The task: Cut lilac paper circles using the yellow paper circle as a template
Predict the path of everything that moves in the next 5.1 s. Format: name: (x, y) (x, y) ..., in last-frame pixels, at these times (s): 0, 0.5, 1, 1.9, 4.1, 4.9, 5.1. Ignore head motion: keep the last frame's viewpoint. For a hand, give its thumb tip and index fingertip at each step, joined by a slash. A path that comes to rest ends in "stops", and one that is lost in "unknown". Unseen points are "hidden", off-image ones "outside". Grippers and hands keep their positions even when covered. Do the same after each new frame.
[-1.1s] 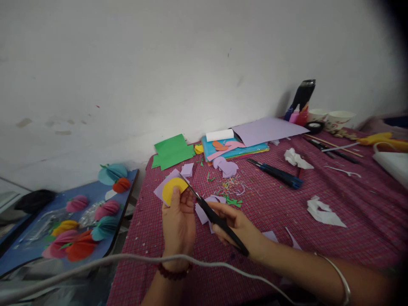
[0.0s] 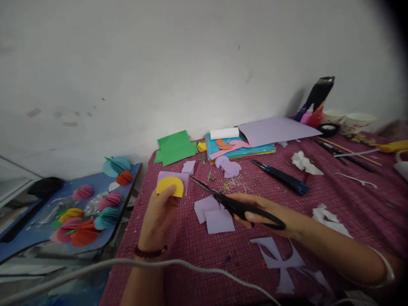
black-handled scissors: (228, 202) (232, 210) (231, 208) (236, 212) (260, 220) (275, 229) (278, 231)
yellow paper template: (170, 186) (194, 198) (203, 201) (205, 205) (220, 233) (232, 247) (233, 249)
folded lilac paper, cut round: (173, 178) (197, 190) (205, 192) (209, 196) (223, 220) (232, 231) (232, 231)
left hand: (177, 185)/(173, 181) (200, 199)/(197, 197) (209, 203)/(209, 202) (210, 207)/(211, 206) (223, 240)/(222, 233) (229, 256)/(236, 258) (229, 257)/(236, 260)
right hand: (245, 219)/(221, 202) (249, 219)/(226, 208) (245, 220)/(223, 206) (246, 224)/(227, 209) (282, 241)/(248, 219) unknown

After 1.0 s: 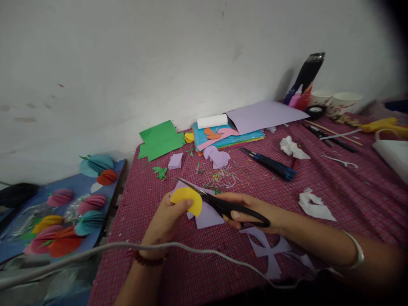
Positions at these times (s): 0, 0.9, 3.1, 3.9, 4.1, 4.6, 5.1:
black-handled scissors: (218, 203) (224, 206) (247, 213) (262, 220) (266, 221) (263, 222) (246, 203)
yellow paper template: (188, 199) (190, 204) (206, 232) (219, 245) (220, 245) (221, 245) (211, 212)
folded lilac paper, cut round: (190, 190) (193, 194) (210, 217) (219, 227) (220, 227) (221, 229) hidden
left hand: (194, 201)/(195, 199) (195, 205)/(196, 203) (209, 239)/(209, 231) (216, 253)/(224, 255) (216, 254)/(224, 257) (218, 254)/(226, 257) (217, 214)/(215, 218)
right hand: (231, 217)/(209, 202) (233, 221)/(213, 205) (269, 237)/(235, 214) unknown

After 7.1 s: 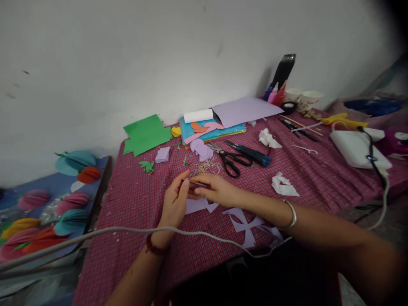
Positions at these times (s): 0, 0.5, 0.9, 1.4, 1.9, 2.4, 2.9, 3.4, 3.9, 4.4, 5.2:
yellow paper template: (194, 181) (195, 183) (196, 183) (199, 180) (199, 184) (214, 159) (207, 175) (213, 175) (209, 174) (210, 177) (208, 180)
folded lilac paper, cut round: hidden (189, 183) (194, 189) (193, 187) (189, 184) (197, 146) stops
folded lilac paper rectangle: (196, 205) (196, 205) (196, 205) (196, 205) (196, 205) (196, 205) (193, 198) (193, 169) (208, 166) (203, 170) (205, 170)
left hand: (189, 180)/(189, 173) (193, 182)/(192, 173) (191, 183)/(190, 173) (194, 187)/(194, 176) (197, 188)/(194, 188) (190, 159)/(187, 151) (191, 208)/(187, 198) (190, 173)/(184, 170) (212, 179)/(207, 178) (210, 180)/(207, 177) (203, 179)/(209, 186)
right hand: (195, 191)/(187, 188) (198, 182)/(191, 185) (200, 184)/(192, 186) (201, 185)/(194, 186) (201, 185)/(200, 187) (217, 162)/(214, 159) (208, 176)/(207, 169) (213, 169)/(215, 169) (210, 170)/(212, 172) (212, 172)/(216, 173) (211, 176)/(215, 178)

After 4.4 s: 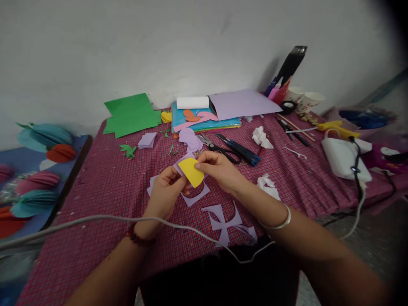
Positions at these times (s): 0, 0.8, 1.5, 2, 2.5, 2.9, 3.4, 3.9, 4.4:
yellow paper template: (192, 172) (189, 175) (189, 176) (189, 177) (189, 176) (185, 170) (184, 170) (185, 172) (182, 175)
left hand: (192, 175)/(190, 171) (184, 173)/(190, 181) (186, 174)/(187, 186) (187, 174)/(186, 185) (185, 173)/(185, 185) (179, 172)/(182, 185) (186, 177)/(183, 189) (162, 163)/(173, 176) (187, 183)/(188, 184)
right hand: (195, 166)/(199, 168) (193, 170)/(198, 172) (192, 171)/(197, 173) (191, 172)/(198, 174) (190, 171)/(191, 161) (185, 185)/(185, 182) (186, 185)/(186, 182) (186, 186)/(186, 181) (185, 191)/(187, 189)

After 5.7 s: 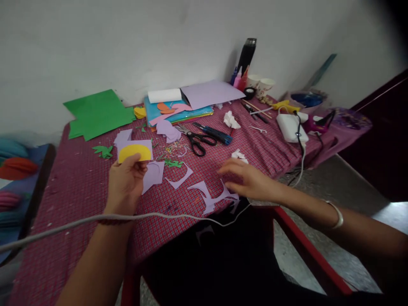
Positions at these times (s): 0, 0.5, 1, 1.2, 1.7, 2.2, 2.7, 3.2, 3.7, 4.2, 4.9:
black-handled scissors: (194, 139) (194, 139) (194, 139) (191, 139) (194, 132) (130, 158) (125, 160) (129, 160) (131, 160) stops
yellow paper template: (135, 154) (133, 152) (130, 153) (125, 152) (103, 148) (69, 151) (90, 149) (102, 151) (110, 153) stops
folded lilac paper rectangle: (136, 146) (135, 145) (132, 145) (127, 143) (98, 136) (56, 139) (78, 141) (90, 142) (101, 145) stops
cross-shaped lilac paper scrap: (211, 201) (210, 202) (190, 161) (186, 157) stops
curved lilac paper scrap: (201, 188) (201, 187) (192, 201) stops
left hand: (144, 155)/(135, 154) (142, 154)/(133, 153) (138, 153)/(131, 153) (133, 153)/(127, 152) (114, 148)/(107, 148) (82, 148)/(76, 148) (101, 147)/(95, 148) (112, 148)/(107, 148) (118, 151)/(117, 150) stops
right hand: (227, 185)/(217, 177) (217, 206)/(213, 202) (190, 150)/(189, 148) (196, 146)/(195, 140) (198, 141)/(196, 133) (151, 179)/(147, 165) (142, 178)/(142, 168) (143, 176)/(144, 167) stops

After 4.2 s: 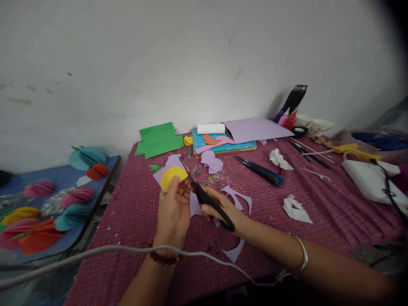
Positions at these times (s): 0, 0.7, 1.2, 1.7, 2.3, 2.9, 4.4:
black-handled scissors: (201, 194) (202, 194) (206, 194) (209, 194) (229, 198) (241, 201) (252, 209)
yellow paper template: (173, 178) (174, 178) (176, 176) (175, 177) (186, 179) (204, 188) (208, 196)
folded lilac paper rectangle: (169, 169) (170, 169) (172, 168) (174, 168) (187, 170) (206, 180) (211, 187)
left hand: (179, 177)/(178, 177) (180, 178)/(179, 177) (180, 177)/(180, 176) (181, 177)/(179, 176) (194, 180)/(188, 178) (211, 190)/(207, 187) (214, 200)/(213, 198)
right hand: (199, 208)/(195, 194) (199, 210)/(197, 196) (204, 209)/(199, 195) (206, 210)/(203, 198) (227, 215)/(221, 205) (239, 219)/(228, 206) (252, 230)/(239, 217)

